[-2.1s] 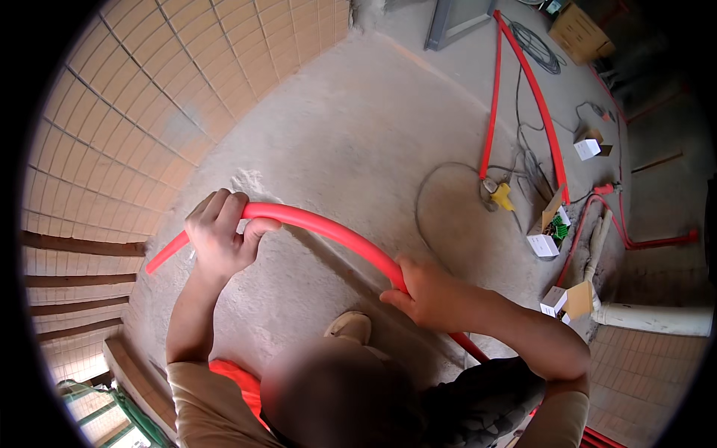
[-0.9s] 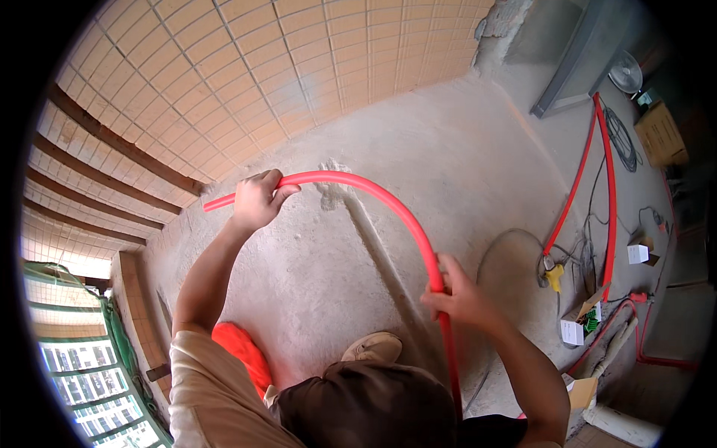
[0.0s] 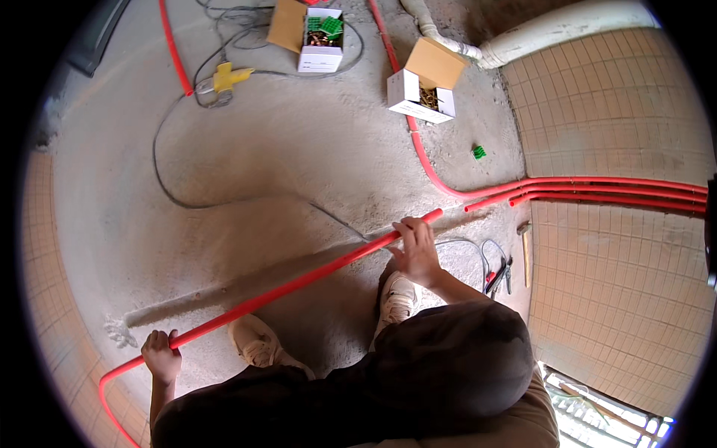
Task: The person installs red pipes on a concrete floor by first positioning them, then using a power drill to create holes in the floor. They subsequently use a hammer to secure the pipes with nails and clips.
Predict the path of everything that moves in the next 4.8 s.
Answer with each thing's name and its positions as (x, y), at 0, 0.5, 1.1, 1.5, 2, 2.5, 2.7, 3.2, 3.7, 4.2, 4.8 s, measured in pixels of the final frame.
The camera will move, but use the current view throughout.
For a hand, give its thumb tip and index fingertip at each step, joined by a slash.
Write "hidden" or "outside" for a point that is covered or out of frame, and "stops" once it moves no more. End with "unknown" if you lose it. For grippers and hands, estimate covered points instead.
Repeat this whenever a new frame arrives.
bent red pipe: (252, 304) (276, 290) (287, 271) (275, 277) (246, 278) (246, 277) (237, 296) (291, 278) stops
gray power cord: (294, 195) (340, 214) (382, 154) (363, 137) (332, 143) (341, 140) (296, 137) (380, 166) (383, 162) (386, 163) (390, 161)
left hand: (171, 333)/(167, 345) (163, 332)/(157, 345) (193, 300)/(186, 311) (220, 288)/(214, 294) (251, 296)/(231, 291) (253, 294)/(230, 290) (238, 302)/(215, 301) (239, 302)/(215, 300) (238, 303)/(215, 300) (239, 304)/(216, 302) (237, 309)/(220, 296)
right hand: (394, 250)/(395, 223) (419, 241)/(426, 238) (438, 222)/(460, 214) (441, 216)/(464, 203) (396, 204)/(400, 191) (372, 201)/(373, 186) (410, 190)/(414, 176) (470, 230)/(468, 208) (460, 222)/(466, 203) stops

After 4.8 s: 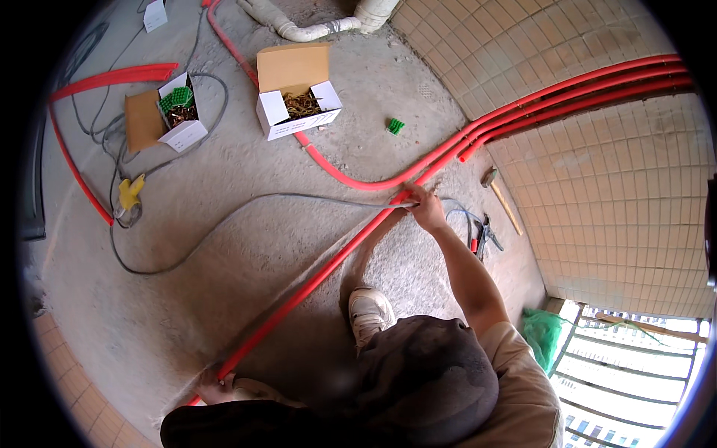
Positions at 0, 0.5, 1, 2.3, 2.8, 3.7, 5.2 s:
bent red pipe: (267, 326) (267, 327) (266, 324) (230, 316) (207, 333) (223, 323) (198, 303)
gray power cord: (291, 194) (300, 195) (298, 196) (187, 267) stops
left hand: (234, 374)/(219, 368) (234, 373)/(218, 372) (230, 367)/(216, 366) outside outside outside outside
right hand: (405, 205)/(407, 185) (408, 208)/(408, 186) (414, 207)/(412, 182) (314, 262)/(314, 253) (257, 300)/(255, 288) (247, 343)/(240, 327) (163, 395)/(157, 385)

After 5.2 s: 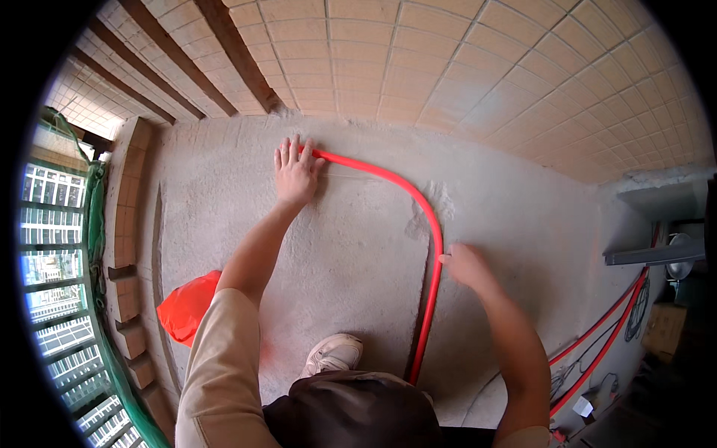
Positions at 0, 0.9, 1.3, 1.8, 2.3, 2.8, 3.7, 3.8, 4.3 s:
bent red pipe: (429, 314) (435, 309) (437, 303) (435, 314) (421, 333) (405, 361) (390, 321) (388, 335) (397, 294)
left hand: (320, 159)/(308, 140) (302, 166)/(297, 154) (305, 167)/(297, 155) (312, 168)/(301, 153) (308, 168)/(297, 154) (301, 169)/(293, 155) (289, 137)/(280, 128) (302, 132)/(292, 124) (301, 114)/(291, 92)
right hand: (442, 261)/(451, 263) (436, 265)/(441, 269) (434, 264)/(439, 269) (435, 267)/(439, 269) (432, 274)/(440, 282) (418, 303)/(417, 307) (404, 272)/(406, 274) (411, 276)/(416, 277) (433, 433)/(439, 431)

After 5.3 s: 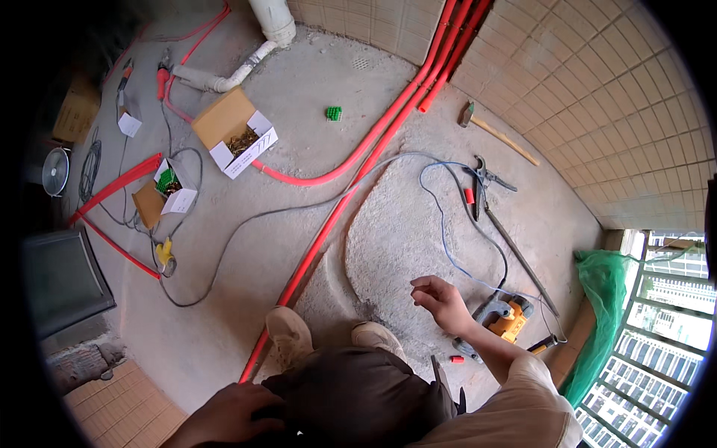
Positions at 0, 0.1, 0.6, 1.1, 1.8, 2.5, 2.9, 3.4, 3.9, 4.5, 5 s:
gray power cord: (303, 207) (303, 207) (303, 207) (303, 207) (303, 207) (303, 207) (303, 207) (303, 207) (303, 207) (303, 207) (315, 272)
gray smartphone: (438, 372) (438, 372) (438, 372) (433, 359) (413, 277) (416, 325) (380, 277) hidden hidden hidden hidden
gray and orange power drill: (503, 323) (503, 323) (503, 323) (503, 323) (503, 323) (503, 323) (503, 323) (503, 323) (503, 323) (518, 362) (557, 386)
left hand: (279, 424)/(277, 404) (275, 381)/(266, 362) (383, 302)/(397, 279) (336, 281)/(356, 260) (431, 321)/(462, 253) (385, 288)/(371, 286) (367, 278)/(351, 278) (335, 377)/(319, 369) (256, 235)/(255, 226) (275, 258)/(276, 242) (327, 254)/(328, 235)
right hand: (415, 298)/(413, 287) (429, 306)/(427, 297) (456, 396)/(470, 390) (433, 384)/(454, 366) (498, 354)/(514, 304) (439, 343)/(431, 329) (377, 274)/(372, 261) (374, 349)/(375, 338) (484, 331)/(457, 303) (507, 374)/(503, 370) outside/(569, 431)

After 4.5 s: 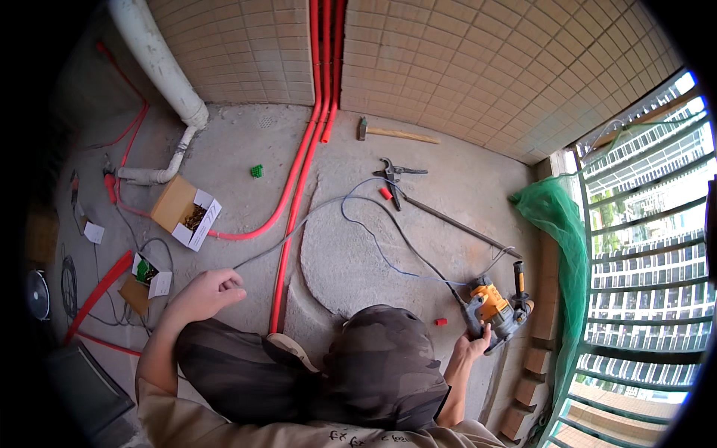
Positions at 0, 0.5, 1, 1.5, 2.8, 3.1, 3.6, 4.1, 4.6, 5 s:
gray power cord: (286, 237) (287, 308) (293, 307) (271, 309) stops
gray and orange power drill: (496, 310) (519, 306) (324, 227) (336, 203) (333, 176) (327, 167) (327, 176) (342, 184) (330, 193) (303, 191)
left hand: (240, 295)/(238, 286) (288, 290)/(282, 274) (287, 276)/(283, 274) (258, 306)/(248, 306) (348, 248)/(341, 220) (316, 206)/(322, 203) (319, 208)/(326, 212) (328, 214)/(332, 217) (325, 221)/(326, 220) (314, 218)/(316, 222)
right hand: (493, 325)/(488, 324) (546, 362)/(554, 335) (347, 225)/(346, 208) (368, 209)/(365, 192) (322, 174)/(322, 163) (316, 154)/(316, 139) (316, 164)/(315, 156) (342, 176)/(339, 174) (332, 183)/(325, 180) (289, 183)/(284, 178)

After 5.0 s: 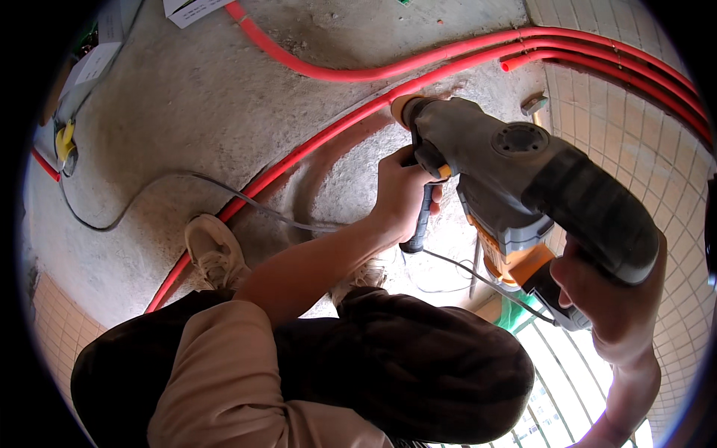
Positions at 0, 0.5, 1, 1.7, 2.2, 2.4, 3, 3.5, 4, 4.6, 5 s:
gray and orange power drill: (504, 174) (516, 176) (510, 179) (527, 196) (547, 246) (533, 246) (515, 242) (512, 262) (527, 242) (524, 228) (530, 208)
left hand: (445, 168)/(438, 168) (455, 166)/(451, 171) (454, 166)/(450, 169) (461, 173)/(457, 172) (482, 212)/(476, 212) (472, 215)/(467, 215) (454, 211)/(453, 207) (453, 223)/(446, 219) (469, 207)/(465, 204) (463, 194)/(463, 194) (463, 185)/(461, 183)
right hand: (566, 267)/(571, 241) (570, 266)/(581, 241) (558, 256)/(566, 231) (583, 286)/(581, 244) (594, 352)/(607, 309) (578, 344)/(588, 306) (553, 336)/(563, 299) (538, 348)/(551, 317) (555, 337)/(568, 305) (552, 321)/(563, 291) (568, 300)/(574, 277)

